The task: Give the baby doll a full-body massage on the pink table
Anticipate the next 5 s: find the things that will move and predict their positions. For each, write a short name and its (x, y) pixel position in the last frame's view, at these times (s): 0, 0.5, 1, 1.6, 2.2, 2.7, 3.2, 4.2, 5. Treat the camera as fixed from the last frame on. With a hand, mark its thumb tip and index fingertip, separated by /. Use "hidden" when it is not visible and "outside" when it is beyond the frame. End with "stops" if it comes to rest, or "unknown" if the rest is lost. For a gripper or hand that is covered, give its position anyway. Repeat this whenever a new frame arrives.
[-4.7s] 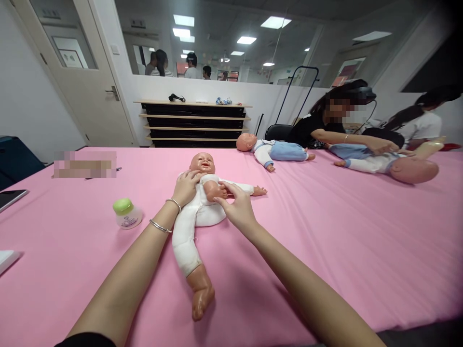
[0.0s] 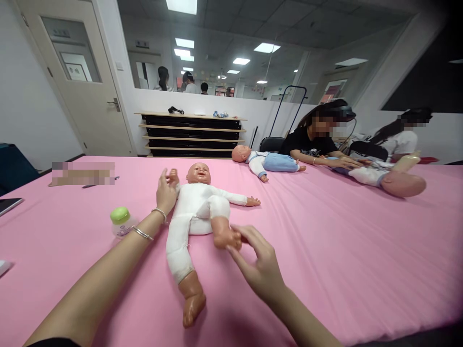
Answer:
right hand: (229, 244)/(228, 228) (233, 315)/(228, 297) (249, 242)/(242, 238) (229, 194)/(222, 191) (238, 186)/(237, 184) (246, 186)/(236, 183) (222, 174)/(226, 164) (242, 182)/(241, 178) (246, 176)/(246, 172)

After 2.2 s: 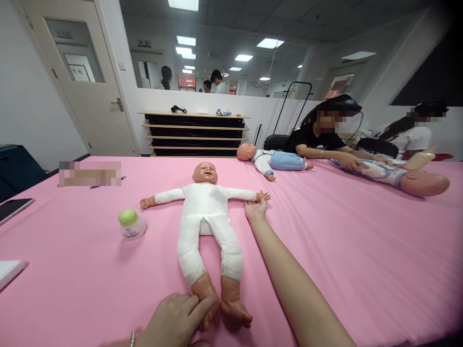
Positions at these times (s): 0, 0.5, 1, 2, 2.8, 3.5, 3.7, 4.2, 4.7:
left hand: (215, 344)/(217, 298) (202, 314)/(209, 299) (165, 252)/(173, 245) (161, 286)/(176, 271) (173, 286)/(185, 269) (174, 219)/(181, 211) (172, 249)/(184, 236) (189, 309)/(200, 305) (182, 286)/(194, 271)
right hand: (247, 186)/(245, 184) (254, 186)/(244, 182) (230, 173)/(233, 164) (249, 181)/(248, 177) (254, 176)/(254, 171) (214, 187)/(212, 177) (241, 179)/(241, 174) (260, 186)/(260, 185) (257, 180)/(263, 175)

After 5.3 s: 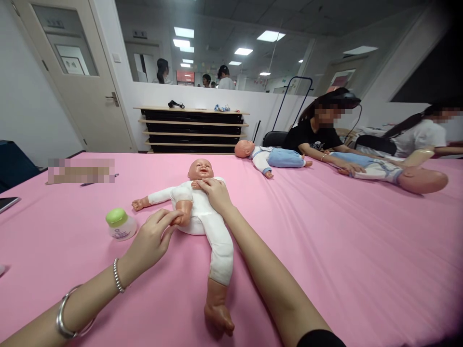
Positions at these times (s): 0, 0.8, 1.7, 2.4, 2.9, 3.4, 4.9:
left hand: (174, 222)/(183, 215) (173, 325)/(186, 312) (170, 226)/(176, 218) (174, 234)/(181, 224) (166, 218)/(172, 213) (250, 188)/(248, 179) (249, 188)/(246, 192)
right hand: (200, 187)/(195, 183) (261, 185)/(259, 183) (229, 194)/(222, 194) (230, 201)/(224, 202) (256, 198)/(264, 195) (254, 188)/(258, 186) (249, 190)/(245, 191)

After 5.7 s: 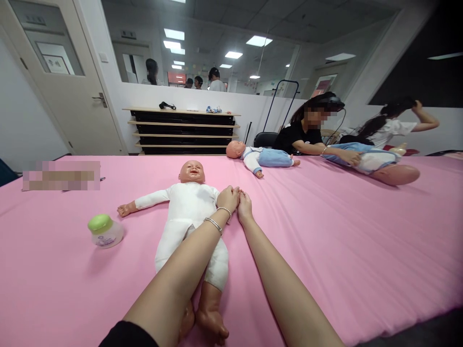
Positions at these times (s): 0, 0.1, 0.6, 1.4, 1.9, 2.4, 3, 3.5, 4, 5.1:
left hand: (238, 188)/(236, 195) (241, 191)/(238, 195) (238, 188)/(239, 192) (137, 205)/(125, 200) (129, 203)/(118, 196) (121, 199)/(126, 194) unknown
right hand: (240, 189)/(236, 192) (243, 188)/(238, 193) (242, 189)/(243, 189) (254, 193)/(254, 186) (116, 197)/(113, 189) (124, 195)/(125, 197) (130, 196)/(133, 201) (127, 197)/(132, 203) (98, 260)/(91, 258) (130, 306)/(130, 298)

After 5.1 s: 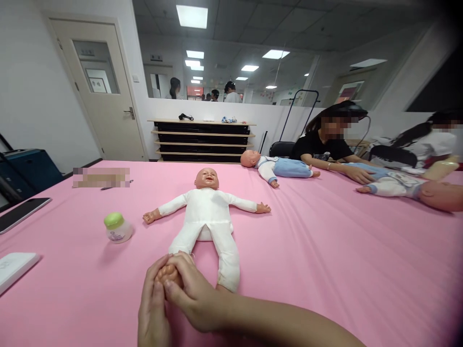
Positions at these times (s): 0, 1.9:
left hand: (155, 276)/(162, 257) (247, 324)/(270, 280)
right hand: (160, 284)/(159, 279) (266, 313)/(271, 298)

